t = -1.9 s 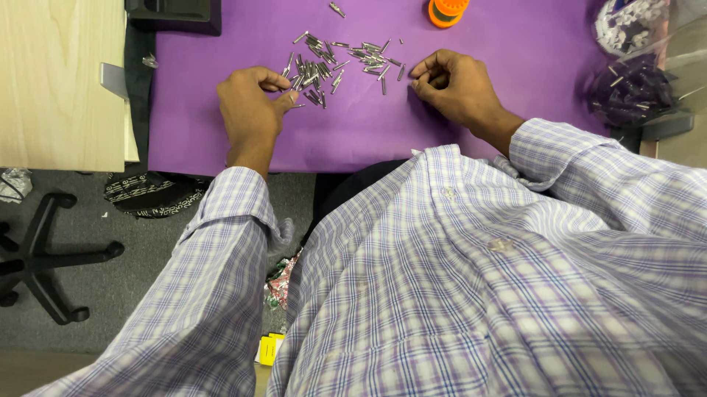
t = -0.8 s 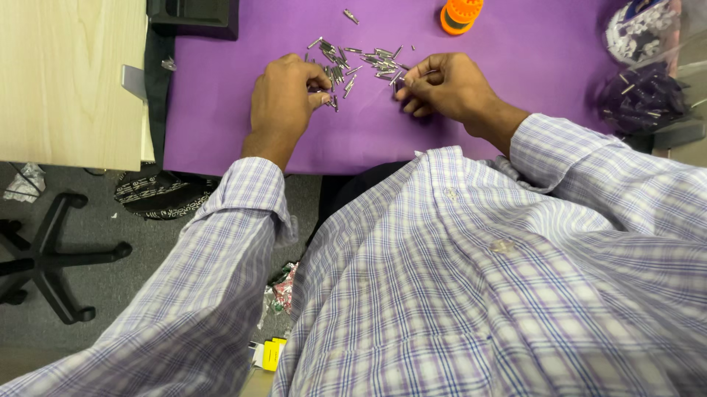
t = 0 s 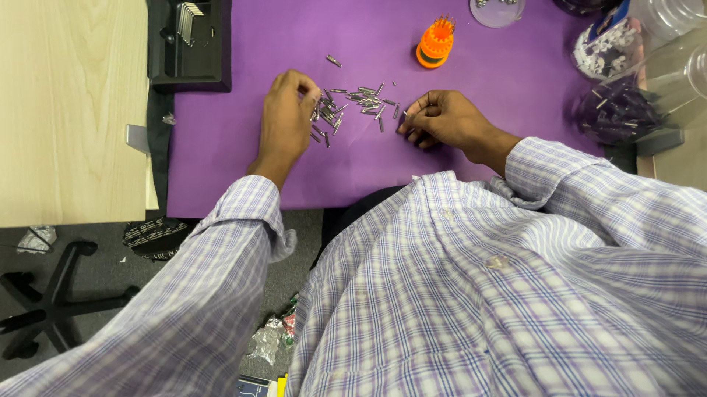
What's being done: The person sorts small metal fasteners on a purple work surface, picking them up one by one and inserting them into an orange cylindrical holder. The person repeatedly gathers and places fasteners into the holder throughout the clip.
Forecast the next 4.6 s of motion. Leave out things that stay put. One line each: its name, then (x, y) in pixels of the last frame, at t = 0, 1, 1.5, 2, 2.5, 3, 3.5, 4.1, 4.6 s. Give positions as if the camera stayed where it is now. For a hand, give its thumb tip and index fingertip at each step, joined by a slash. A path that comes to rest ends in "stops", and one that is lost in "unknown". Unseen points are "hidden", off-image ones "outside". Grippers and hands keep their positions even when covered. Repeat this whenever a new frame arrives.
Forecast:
pile of small metal bits: (348, 107) (348, 107) (348, 107) (348, 107) (348, 107) (348, 107) (348, 107) (381, 95) (326, 97)
small metal bit: (403, 114) (478, 39) (480, 38) (480, 39) (470, 40) hidden hidden hidden hidden
left hand: (318, 89)/(312, 92) (441, 1)/outside (452, 17)/(448, 11) (460, 29)/(457, 19) (432, 42)/(424, 16) (351, 79)/(338, 56) (362, 118)/(360, 103) (373, 110)/(370, 97) (385, 102)/(388, 86)
right hand: (410, 120)/(410, 119) (490, 36)/(490, 28) (488, 33)/(495, 30) (490, 35)/(493, 30) (475, 45)/(483, 35) (428, 116)/(445, 87) (405, 122)/(406, 105) (393, 135)/(392, 97) (398, 110)/(402, 102)

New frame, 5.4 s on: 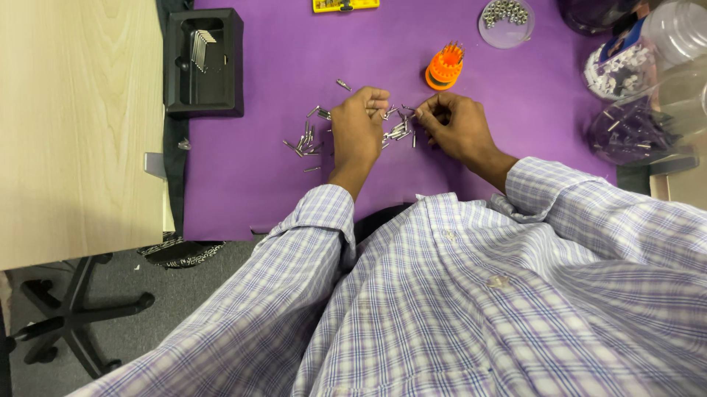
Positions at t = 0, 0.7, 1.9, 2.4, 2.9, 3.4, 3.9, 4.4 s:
small metal bit: hidden hidden hidden (408, 73) (404, 93) (381, 105) hidden hidden
left hand: (384, 110)/(386, 94) (354, 104)/(357, 81) (383, 129)/(376, 116) (403, 75)/(401, 81) (402, 89)/(399, 94) (386, 110)/(386, 101) (330, 122)/(321, 101) (278, 128)/(269, 110)
right hand: (419, 114)/(422, 115) (422, 117)/(424, 101) (403, 124)/(400, 115) (413, 84)/(409, 81) (436, 98)/(435, 96) (415, 120)/(413, 109) (408, 112)/(403, 105) (405, 126)/(416, 110)

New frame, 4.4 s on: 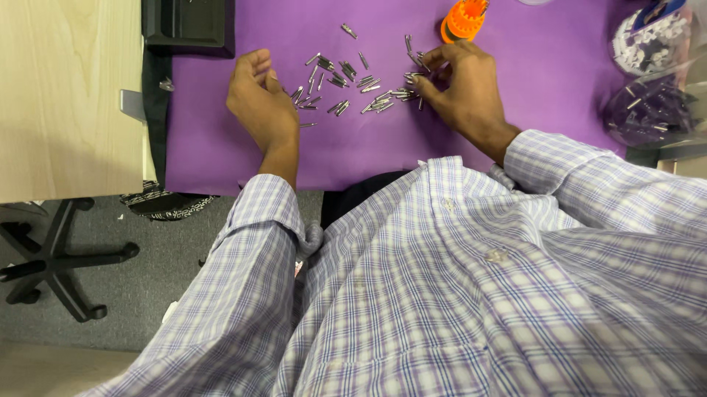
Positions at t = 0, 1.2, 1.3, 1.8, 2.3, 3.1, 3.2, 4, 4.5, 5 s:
pile of small metal bits: (351, 88) (371, 80) (374, 78) (385, 81) (384, 78) (407, 79) stops
left hand: (277, 77)/(267, 56) (345, 92)/(338, 67) (347, 90)/(345, 64) (372, 97)/(368, 75) (371, 98)/(364, 85) (370, 84)/(367, 81) (370, 84)/(370, 78) (389, 67)/(391, 64) (397, 66)/(395, 61) (397, 65)/(396, 61)
right hand: (414, 82)/(427, 64) (406, 94)/(414, 63) (406, 92)/(413, 67) (423, 70)/(421, 65) (405, 94)/(408, 82) (430, 83)/(443, 81) (442, 70)/(452, 68) (438, 77)/(437, 58) (440, 82)/(446, 74) (446, 80)/(451, 73)

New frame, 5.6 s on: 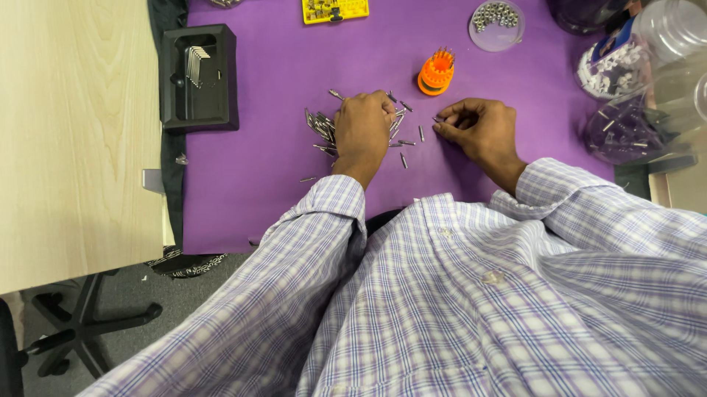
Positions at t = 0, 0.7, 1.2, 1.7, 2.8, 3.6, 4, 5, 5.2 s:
small metal bit: hidden hidden hidden (433, 85) (458, 57) (433, 68) hidden hidden hidden
left hand: (395, 115)/(388, 111) (409, 123)/(401, 115) (416, 128)/(408, 119) (431, 92)/(429, 89) (387, 122)/(381, 114) (358, 126)/(351, 122) (352, 129)/(340, 105) (372, 123)/(374, 114) (378, 123)/(376, 116)
right hand: (437, 126)/(443, 115) (429, 122)/(433, 106) (431, 120)/(431, 120) (442, 96)/(439, 86) (462, 55)/(466, 51) (437, 74)/(440, 67) (394, 114)/(391, 86) (450, 46)/(457, 40) (440, 47)/(452, 42)

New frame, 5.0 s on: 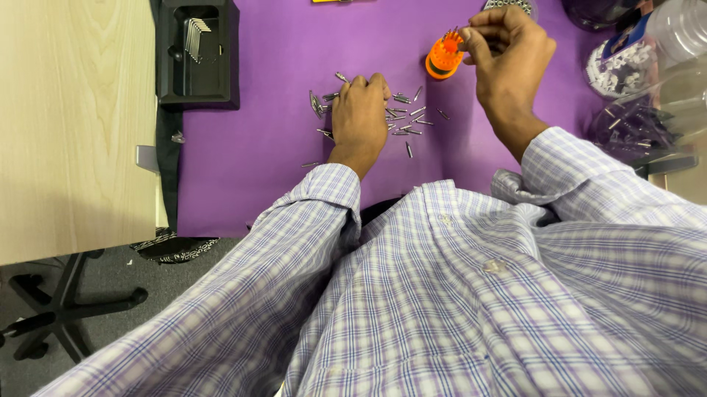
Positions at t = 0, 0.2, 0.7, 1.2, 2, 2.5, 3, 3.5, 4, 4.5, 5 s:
pile of small metal bits: (398, 115) (398, 115) (398, 115) (398, 115) (398, 115) (359, 119) (345, 95) (358, 101) stops
small metal bit: (362, 146) (362, 146) (362, 146) (362, 146) (362, 146) (362, 146) (355, 130) (380, 100) (433, 50) (431, 23) (426, 22)
left hand: (378, 105)/(382, 96) (385, 105)/(383, 97) (369, 102)/(362, 82) (321, 109)/(302, 72) (340, 123)/(318, 95) (333, 138)/(324, 113) (356, 133)/(347, 114) (354, 131)/(340, 120) (358, 133)/(347, 123) (372, 108)/(362, 109) (370, 109)/(361, 110)
right hand: (466, 26)/(473, 20) (454, 28)/(467, 23) (451, 40)/(457, 35) (401, 91)/(401, 70) (414, 143)/(431, 86) (391, 139)/(392, 110) (370, 133)/(371, 125) (398, 98)/(403, 100) (445, 46)/(454, 49) (442, 40)/(449, 37) (436, 32)/(444, 28)

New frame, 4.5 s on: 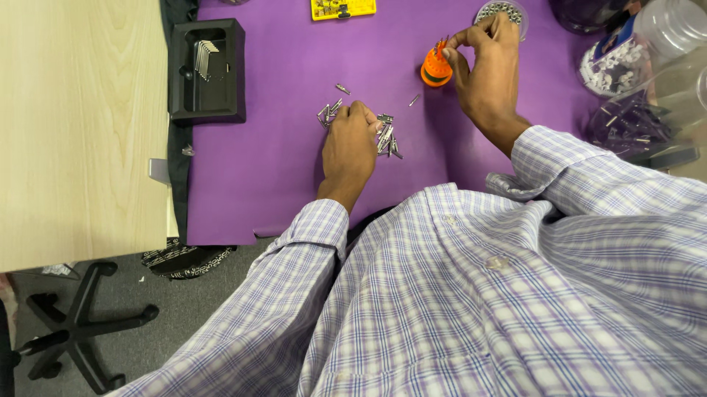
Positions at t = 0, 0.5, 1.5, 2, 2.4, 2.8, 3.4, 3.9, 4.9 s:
pile of small metal bits: (381, 131) (381, 131) (381, 131) (381, 131) (381, 131) (373, 134) (375, 127) (354, 121) (359, 121)
left hand: (379, 124)/(369, 125) (377, 125)/(368, 126) (374, 115)/(368, 118) (337, 130)/(316, 97) (348, 149)/(337, 105) (357, 110)/(348, 94) (362, 116)/(340, 106) (326, 124)/(318, 109) (341, 136)/(333, 110)
right hand: (447, 54)/(455, 51) (442, 47)/(449, 42) (420, 69)/(420, 64) (406, 136)/(395, 93) (404, 130)/(405, 99) (403, 124)/(395, 118) (401, 164)/(409, 98) (376, 141)/(377, 116) (413, 127)/(415, 115)

